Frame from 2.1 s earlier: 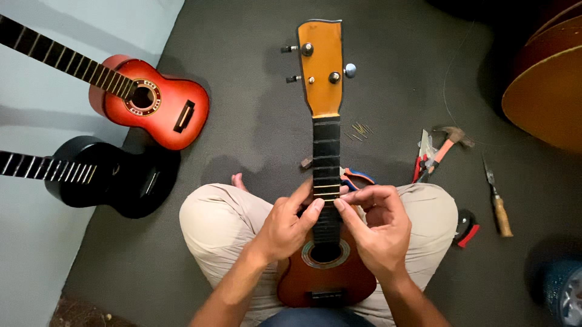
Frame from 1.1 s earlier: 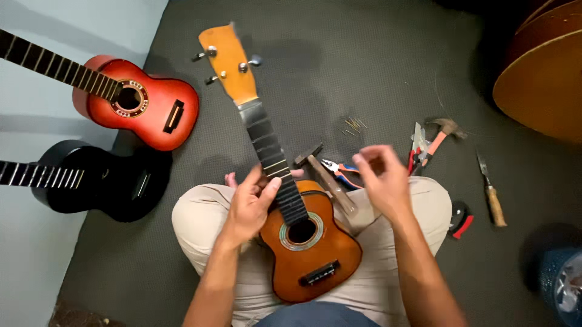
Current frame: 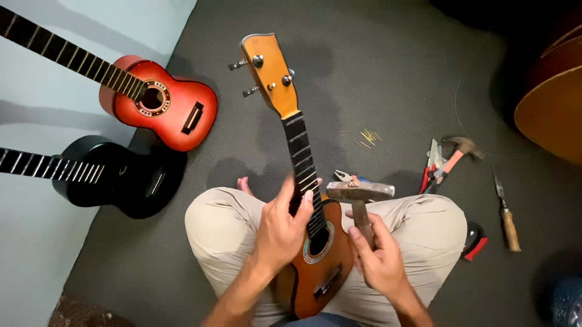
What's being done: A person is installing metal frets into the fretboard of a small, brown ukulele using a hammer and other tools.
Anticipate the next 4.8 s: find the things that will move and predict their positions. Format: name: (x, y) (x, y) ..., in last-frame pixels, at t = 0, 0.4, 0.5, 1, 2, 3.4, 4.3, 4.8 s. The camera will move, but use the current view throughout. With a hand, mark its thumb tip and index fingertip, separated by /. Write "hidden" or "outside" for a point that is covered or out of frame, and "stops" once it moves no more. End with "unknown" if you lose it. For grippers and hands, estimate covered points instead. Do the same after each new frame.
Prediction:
small brown ukulele: (312, 213) (317, 222) (319, 223) (317, 222) (312, 219) (325, 218) (330, 221) (333, 223)
wooden-handled cross-peen hammer: (361, 211) (359, 217) (359, 217) (364, 222) (361, 222) (369, 215) (381, 221) (381, 218)
left hand: (309, 194)/(314, 173) (317, 206)/(312, 178) (318, 208)/(312, 175) (315, 205)/(310, 171) (295, 194)/(305, 179) (319, 185)/(335, 173) (319, 193)/(336, 181) (335, 203)/(333, 173)
right hand: (352, 229)/(348, 217) (354, 232)/(343, 230) (354, 234)/(343, 231) (354, 237)/(352, 231) (351, 236)/(347, 233) (360, 229)/(350, 229) (365, 237)/(359, 233) (368, 232)/(365, 225)

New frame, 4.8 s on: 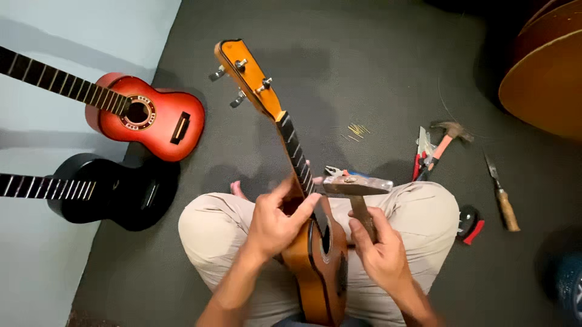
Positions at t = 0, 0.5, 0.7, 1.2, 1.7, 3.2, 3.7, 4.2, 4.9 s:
small brown ukulele: (315, 216) (312, 215) (311, 215) (312, 213) (308, 216) (301, 206) (303, 207) stops
wooden-handled cross-peen hammer: (359, 207) (346, 208) (353, 212) (347, 209) (357, 210) (359, 206) (368, 205) (381, 202) (379, 202)
left hand: (315, 196)/(312, 167) (305, 196)/(308, 190) (305, 198)/(309, 188) (304, 200)/(306, 191) (297, 206)/(309, 179) (288, 178)/(304, 171) (281, 178)/(304, 172) (291, 180)/(293, 181) (281, 178)/(305, 176)
right hand: (354, 223)/(352, 216) (342, 222)/(343, 213) (342, 225)/(344, 220) (340, 224)/(340, 214) (351, 223)/(347, 221) (355, 220)/(346, 221) (364, 219)/(355, 219) (376, 213)/(365, 215) (373, 215)/(363, 216)

